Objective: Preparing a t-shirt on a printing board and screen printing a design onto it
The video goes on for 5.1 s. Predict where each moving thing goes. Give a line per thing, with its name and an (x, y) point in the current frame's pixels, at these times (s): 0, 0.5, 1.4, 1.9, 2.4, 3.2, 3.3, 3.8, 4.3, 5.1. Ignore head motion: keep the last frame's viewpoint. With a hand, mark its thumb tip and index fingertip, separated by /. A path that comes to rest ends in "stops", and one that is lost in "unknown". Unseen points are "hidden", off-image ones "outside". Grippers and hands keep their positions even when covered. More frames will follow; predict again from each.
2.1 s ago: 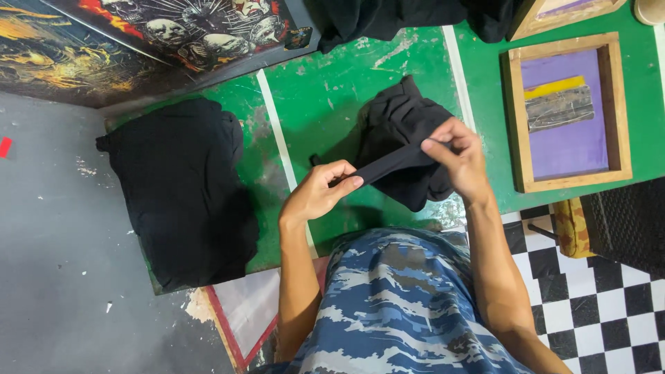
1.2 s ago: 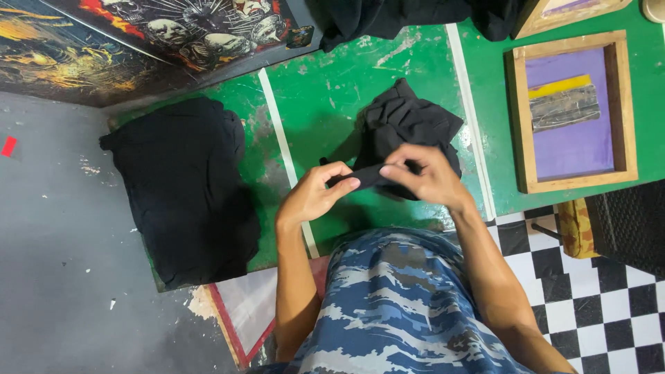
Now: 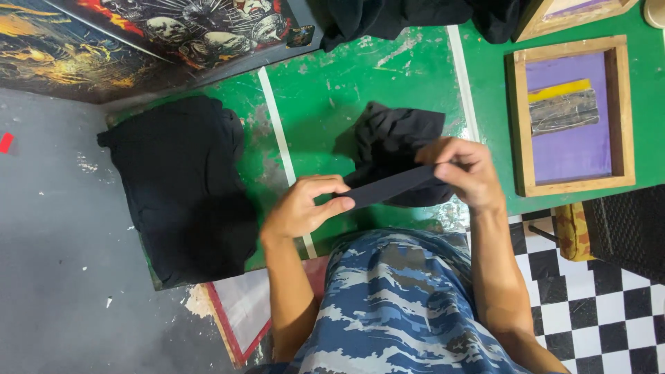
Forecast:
black t-shirt: (397, 158) (388, 162) (384, 178) (372, 178) (386, 189) (370, 146) (370, 147) (365, 150) (371, 150) (400, 142)
left hand: (353, 201)/(352, 205) (358, 199)/(357, 203) (346, 203)/(340, 208) (358, 198)/(352, 205) (314, 176)/(315, 184) (394, 190)/(369, 154) (391, 189)/(372, 161) (359, 160)/(358, 160) (370, 175)/(363, 160) (381, 182)/(373, 174)
right hand: (432, 170)/(435, 171) (406, 182)/(401, 150) (466, 148)/(466, 148) (393, 191)/(398, 197) (462, 182)/(459, 177) (406, 174)/(398, 127) (402, 174)/(397, 121) (378, 177)/(380, 156) (395, 143)/(391, 146) (482, 116)/(458, 107)

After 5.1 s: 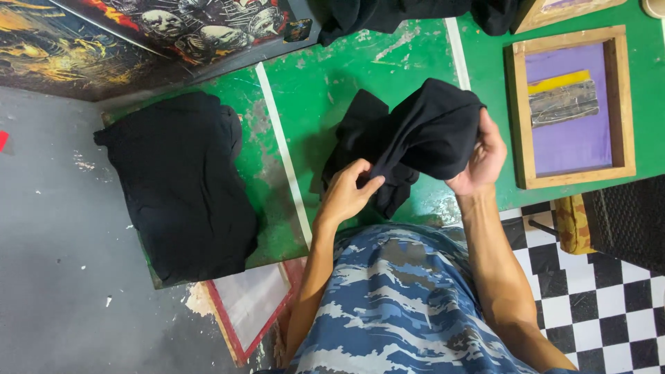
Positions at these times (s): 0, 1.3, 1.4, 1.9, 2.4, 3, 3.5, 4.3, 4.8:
black t-shirt: (400, 140) (381, 149) stops
left hand: (382, 181)/(373, 172) (361, 174)/(365, 174) (365, 175)/(368, 171) (360, 167)/(358, 154) (364, 164)/(368, 157) (364, 173)/(356, 169) (321, 153)/(318, 147) (350, 156)/(343, 151) (340, 151)/(337, 138)
right hand: (484, 114)/(459, 104) (373, 179)/(367, 150) (375, 173)/(371, 156) (421, 135)/(421, 144) (381, 167)/(378, 142) (386, 152)/(377, 150) (386, 171)/(384, 163) (371, 156)/(370, 147) (359, 184)/(366, 169)

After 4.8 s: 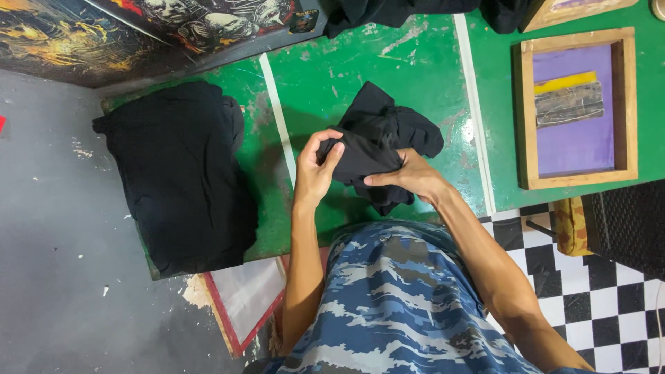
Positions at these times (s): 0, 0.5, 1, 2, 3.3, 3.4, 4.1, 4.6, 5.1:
left hand: (343, 148)/(341, 134) (354, 168)/(332, 136) (328, 155)/(320, 141) (344, 147)/(330, 143) (332, 147)/(317, 154) (324, 146)/(313, 151) (423, 208)/(437, 188) (377, 169)/(379, 153) (363, 171)/(364, 151)
right hand: (362, 181)/(369, 167) (400, 133)/(401, 121) (429, 154)/(409, 154) (408, 137)/(411, 113) (406, 144)/(411, 127) (408, 141)/(411, 125) (395, 170)/(394, 156) (399, 173)/(404, 149) (388, 165)/(381, 146)

